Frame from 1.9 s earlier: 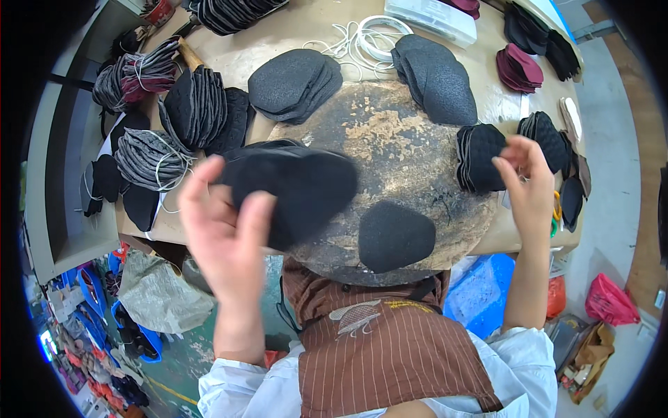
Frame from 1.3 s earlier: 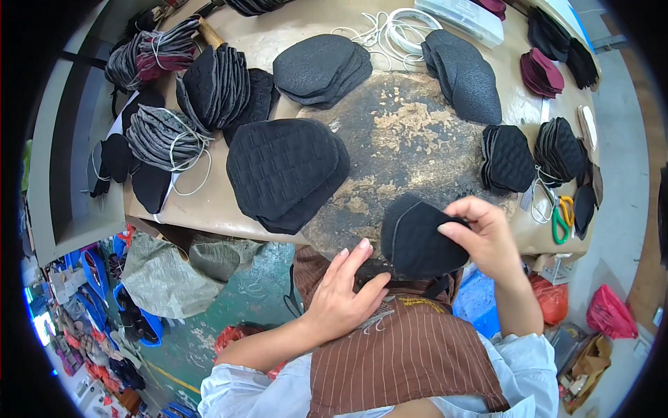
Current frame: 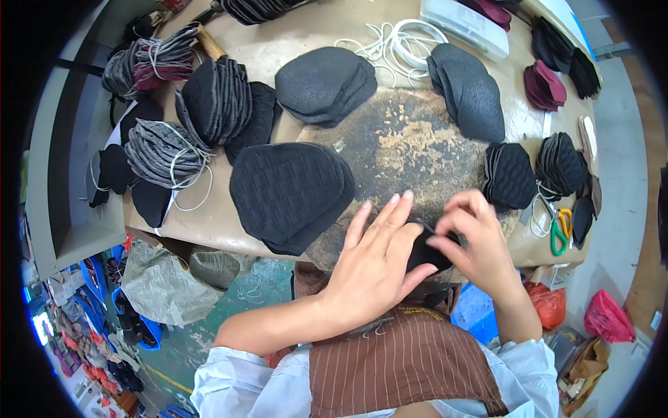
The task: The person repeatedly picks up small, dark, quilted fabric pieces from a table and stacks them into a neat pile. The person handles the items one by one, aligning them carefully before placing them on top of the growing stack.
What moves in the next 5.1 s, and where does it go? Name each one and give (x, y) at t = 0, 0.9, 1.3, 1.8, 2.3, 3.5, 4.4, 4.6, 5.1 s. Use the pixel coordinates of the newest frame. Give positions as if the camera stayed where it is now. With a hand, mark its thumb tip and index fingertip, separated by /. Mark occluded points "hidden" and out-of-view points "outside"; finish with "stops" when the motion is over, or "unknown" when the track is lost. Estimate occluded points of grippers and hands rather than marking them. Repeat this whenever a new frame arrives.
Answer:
black quilted fabric piece: (426, 249) (310, 219) (310, 219) (310, 219) (310, 219) (310, 219) (310, 219) hidden hidden
black quilted fabric piece: (514, 175) (514, 175) (514, 175) (515, 175) (459, 244) (426, 235) (429, 282) (318, 217) (295, 198)
black quilted fabric piece: hidden hidden hidden hidden (515, 175) (515, 175) (515, 175) (515, 175) (456, 244)
stack of dark gray foam pads: (325, 85) (374, 63) (411, 102) (406, 116) stops
thin stack of dark gray foam pads: hidden hidden hidden (430, 231) (422, 216) stops
left hand: (422, 277)/(414, 239) (367, 77)/(365, 77) (411, 155)/(412, 141) (413, 274)/(427, 257) (396, 294)/(404, 270) (395, 299)/(402, 265) (423, 283)/(416, 223) (309, 202)/(254, 147) (388, 300)/(398, 274)
right hand: (435, 245)/(448, 232) (498, 246)/(500, 239) (512, 187)/(526, 160) (514, 188)/(540, 164) (475, 232)/(473, 214) (437, 228)/(438, 214) (458, 265)/(474, 251) (517, 188)/(534, 161) (470, 234)/(477, 216)

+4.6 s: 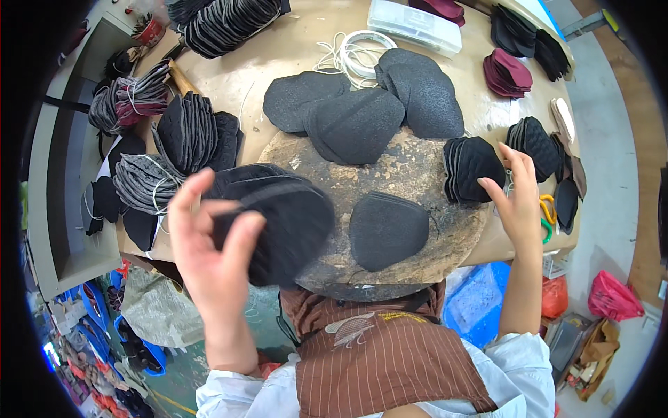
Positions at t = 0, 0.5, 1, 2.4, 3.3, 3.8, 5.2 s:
black quilted fabric piece: (278, 232) (252, 216) stops
black quilted fabric piece: (480, 168) (421, 246) (393, 237) (396, 265) (401, 298) (421, 291) (385, 261)
left hand: (264, 219)/(213, 175) (366, 307)/(369, 280) (370, 309)/(364, 285) (392, 268)/(388, 232) (388, 297)/(388, 294) (367, 244)/(370, 227) (379, 317)/(370, 275)
right hand: (483, 181)/(497, 151) (433, 234)/(438, 215) (401, 231)/(407, 214) (412, 263)/(426, 248) (408, 309)/(410, 304) (436, 285)/(432, 269) (395, 246)/(400, 237)

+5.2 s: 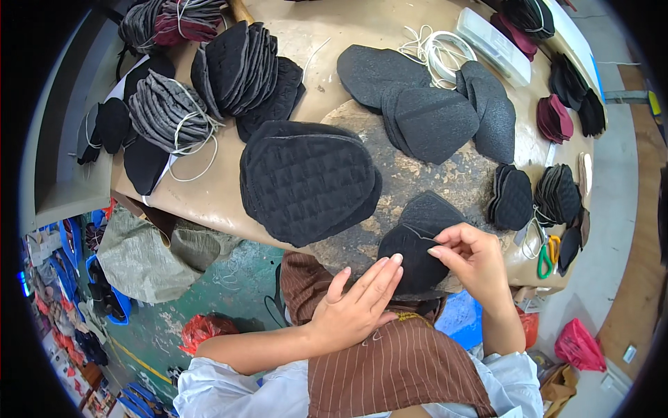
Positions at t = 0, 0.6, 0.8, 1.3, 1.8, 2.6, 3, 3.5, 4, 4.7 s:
black quilted fabric piece: (413, 260) (353, 239) (350, 227) (350, 227) (350, 227) (350, 227) (350, 227) (350, 227) hidden hidden
black quilted fabric piece: (516, 199) (516, 199) (512, 197) (441, 239) (433, 232) (428, 235) (435, 232) (343, 259) (357, 260) (309, 180)
black quilted fabric piece: hidden hidden hidden (515, 197) (515, 197) (515, 197) (515, 197) (515, 197) (520, 199) (438, 231)
left hand: (390, 314)/(397, 270) (348, 221)/(314, 157) (369, 255)/(377, 218) (392, 305)/(401, 272) (394, 303)/(398, 270) (400, 309)/(396, 258) (429, 278)/(417, 240) (346, 265)/(326, 233) (348, 277)/(333, 270) (383, 300)/(393, 291)
right hand: (430, 248)/(436, 240) (502, 219)/(520, 201) (510, 208)/(535, 185) (451, 232)/(456, 221) (440, 227)/(447, 217) (443, 241)/(450, 225) (451, 228)/(462, 227) (515, 206)/(536, 188) (517, 207)/(539, 191) (443, 229)/(450, 219)

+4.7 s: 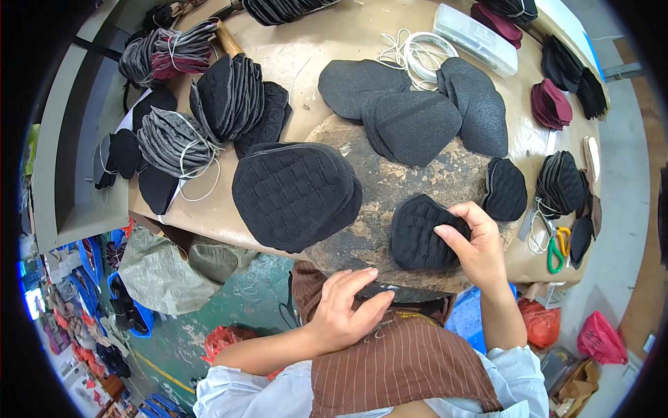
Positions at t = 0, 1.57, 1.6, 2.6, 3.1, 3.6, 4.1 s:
left hand: (382, 303)/(389, 294) (426, 276)/(408, 249) (426, 269)/(411, 244) (440, 302)/(448, 231) (437, 303)/(438, 234) (439, 302)/(430, 234) (453, 277)/(450, 216)
right hand: (437, 231)/(444, 220) (443, 233)/(454, 234) (443, 233)/(454, 234) (454, 248)/(458, 258) (451, 246)/(461, 246) (450, 253)/(458, 251) (465, 244)/(472, 247)

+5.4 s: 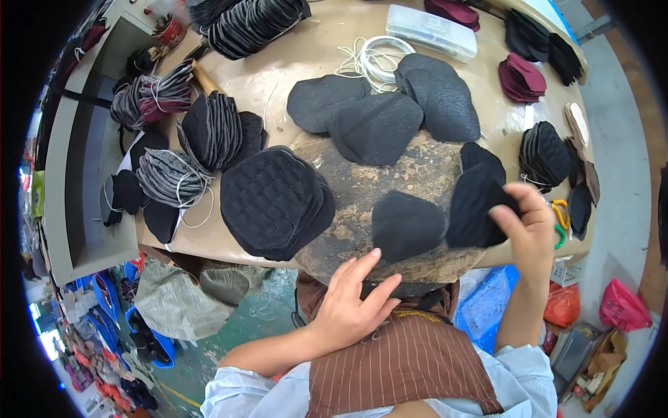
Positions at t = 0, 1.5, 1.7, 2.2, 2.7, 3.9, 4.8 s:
black quilted fabric piece: (481, 208) (409, 225) (412, 224) (412, 232) (411, 225) (256, 191) (256, 191)
black quilted fabric piece: (482, 162) (482, 162) (482, 162) (482, 162) (482, 162) (482, 162) (422, 273)
left hand: (390, 301)/(394, 276) (399, 303)/(388, 256) (418, 296)/(399, 230) (419, 301)/(395, 222) (421, 303)/(427, 238) (409, 293)/(398, 236) (397, 231)/(409, 264)
right hand: (487, 207)/(494, 192) (419, 222)/(422, 207) (419, 221)/(422, 207) (436, 226)/(441, 231) (439, 218)/(451, 221) (439, 251)/(442, 238) (444, 236)/(440, 247)

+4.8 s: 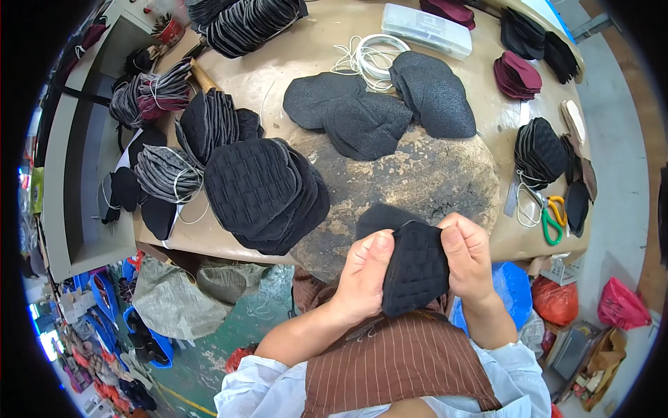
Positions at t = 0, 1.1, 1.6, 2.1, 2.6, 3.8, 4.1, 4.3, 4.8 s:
black quilted fabric piece: (415, 266) (397, 240) (393, 239) (396, 238) (377, 260) hidden hidden hidden hidden
stack of black quilted pieces: (265, 196) (265, 196) (265, 196) (265, 196) (265, 196) (350, 217) (352, 208) (340, 219) (357, 225)
left hand: (390, 226)/(402, 258) (368, 296)/(364, 280) (372, 303)/(370, 268) (396, 303)/(403, 246) (243, 280)/(241, 257) (342, 310)/(285, 185) (357, 279)/(290, 180) (355, 273)/(286, 178) (362, 270)/(307, 178)
right hand: (438, 231)/(434, 242) (406, 231)/(410, 225) (403, 231)/(410, 223) (421, 231)/(437, 229) (415, 248)/(426, 207) (376, 258)/(370, 178) (375, 279)/(380, 162) (362, 282)/(336, 163) (384, 258)/(350, 171)

